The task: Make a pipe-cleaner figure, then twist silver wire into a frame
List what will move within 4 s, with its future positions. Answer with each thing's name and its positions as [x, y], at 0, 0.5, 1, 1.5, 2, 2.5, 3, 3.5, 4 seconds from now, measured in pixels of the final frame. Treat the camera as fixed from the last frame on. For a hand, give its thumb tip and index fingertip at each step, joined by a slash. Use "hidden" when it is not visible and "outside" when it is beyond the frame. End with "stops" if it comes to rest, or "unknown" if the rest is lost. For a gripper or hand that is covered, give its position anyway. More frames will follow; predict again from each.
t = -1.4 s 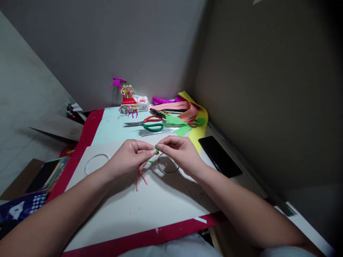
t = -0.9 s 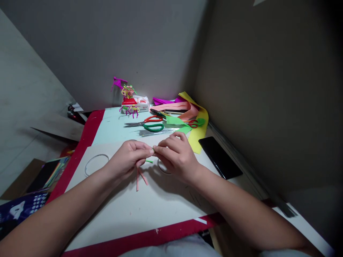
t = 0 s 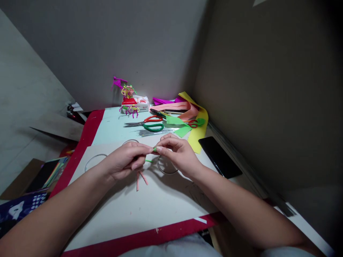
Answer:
small green paper wad: [155, 149] [154, 148] [154, 149] [155, 148] [155, 150] [156, 149] [155, 150] [154, 153] [144, 139]
left hand: [155, 150]/[149, 160] [155, 148]/[150, 155] [158, 147]/[154, 154] [157, 148]/[154, 151] [155, 150]/[148, 156] [157, 148]/[154, 155] [154, 152]/[153, 157] [157, 150]/[155, 158] [146, 141]/[146, 143]
right hand: [157, 149]/[156, 149] [156, 151]/[154, 147] [157, 150]/[154, 149] [157, 150]/[155, 148] [156, 150]/[157, 152] [154, 153]/[150, 145] [155, 151]/[156, 150] [151, 161]/[150, 144] [168, 151]/[165, 153]

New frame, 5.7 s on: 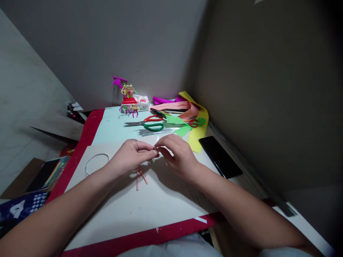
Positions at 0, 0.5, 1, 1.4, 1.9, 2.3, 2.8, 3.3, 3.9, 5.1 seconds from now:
small green paper wad: [156, 148] hidden hidden hidden hidden [147, 142] [155, 148] [156, 146] [156, 146] [159, 144]
thin white tape ring: [156, 152] [155, 149] [154, 157] [152, 161] [155, 156] [170, 160] stops
left hand: [158, 154]/[158, 153] [159, 157]/[157, 158] [157, 157]/[158, 163] [159, 156]/[159, 160] [156, 148]/[161, 151] [148, 142]/[153, 143] [159, 146]/[161, 151] [156, 152]/[161, 154] [157, 150]/[158, 153] [157, 149]/[159, 150]
right hand: [161, 148]/[155, 149] [160, 150]/[158, 154] [159, 154]/[158, 155] [161, 149]/[161, 155] [164, 144]/[165, 134] [170, 148]/[166, 140] [160, 149]/[162, 141] [159, 149]/[168, 138] [160, 148]/[169, 139] [159, 148]/[170, 132]

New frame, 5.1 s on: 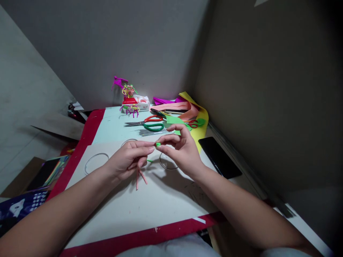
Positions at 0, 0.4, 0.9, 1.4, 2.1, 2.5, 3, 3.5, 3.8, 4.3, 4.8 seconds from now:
left hand: [156, 149]/[158, 150] [155, 149]/[153, 154] [156, 149]/[149, 155] [157, 148]/[155, 151] [157, 149]/[154, 155] [157, 150]/[153, 155] [156, 148]/[156, 150] [159, 151]/[157, 153] [157, 150]/[157, 151] [161, 152]/[161, 151] [160, 152]/[163, 149]
right hand: [158, 148]/[169, 132] [157, 151]/[168, 136] [157, 150]/[168, 136] [160, 151]/[167, 138] [158, 151]/[171, 137] [158, 151]/[169, 137] [162, 149]/[159, 149] stops

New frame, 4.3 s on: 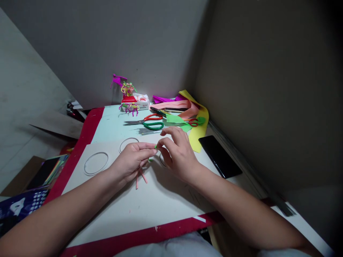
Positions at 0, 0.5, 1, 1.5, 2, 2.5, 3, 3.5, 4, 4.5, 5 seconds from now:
left hand: [160, 151]/[160, 150] [159, 151]/[162, 148] [157, 150]/[161, 144] [160, 151]/[164, 148] [156, 147]/[158, 145] [157, 148]/[162, 144] [156, 149]/[154, 154] [156, 148]/[156, 153] [154, 147]/[150, 154] [155, 148]/[151, 154] [155, 148]/[154, 153]
right hand: [164, 146]/[160, 147] [162, 147]/[159, 147] [162, 148]/[158, 145] [163, 154]/[157, 133] [158, 145]/[155, 144] [161, 145]/[158, 145] [156, 148]/[155, 147] [157, 146]/[156, 146] [155, 150]/[155, 146] stops

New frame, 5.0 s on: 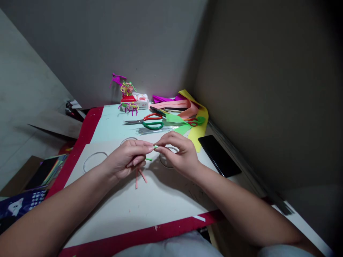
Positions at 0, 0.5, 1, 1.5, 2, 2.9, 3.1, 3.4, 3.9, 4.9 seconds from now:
left hand: [155, 147]/[154, 152] [156, 149]/[154, 153] [155, 148]/[153, 147] [156, 149]/[154, 148] [155, 148]/[155, 145] [155, 149]/[156, 148] [154, 148]/[155, 146] [156, 145]/[156, 143] [157, 146]/[157, 143] [157, 146]/[148, 158]
right hand: [157, 148]/[155, 148] [156, 150]/[152, 146] [159, 147]/[157, 150] [161, 147]/[157, 150] [160, 147]/[158, 149] [162, 147]/[160, 151] [163, 146]/[161, 151] [163, 147]/[163, 149] [162, 144]/[162, 146] [161, 148]/[159, 152]

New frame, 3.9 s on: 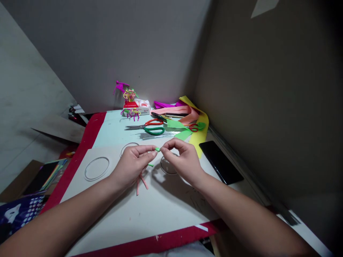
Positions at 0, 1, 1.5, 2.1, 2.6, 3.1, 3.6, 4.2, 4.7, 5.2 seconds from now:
small green paper wad: [158, 149] [157, 154] [158, 155] [156, 151] [157, 153] [156, 153] [158, 155] [162, 149] [160, 147] [147, 170]
left hand: [159, 152]/[159, 149] [159, 152]/[151, 164] [159, 156]/[162, 161] [157, 153]/[158, 158] [157, 156]/[150, 165] [157, 156]/[156, 162] [159, 157]/[154, 164] [151, 154]/[159, 155] [129, 166]/[128, 164] [125, 178]/[122, 185]
right hand: [164, 150]/[164, 152] [163, 154]/[161, 158] [163, 152]/[162, 154] [160, 153]/[155, 151] [160, 154]/[159, 152] [158, 159]/[157, 153] [162, 154]/[156, 154] [161, 152]/[162, 147] [161, 151]/[161, 145] [150, 177]/[148, 173]

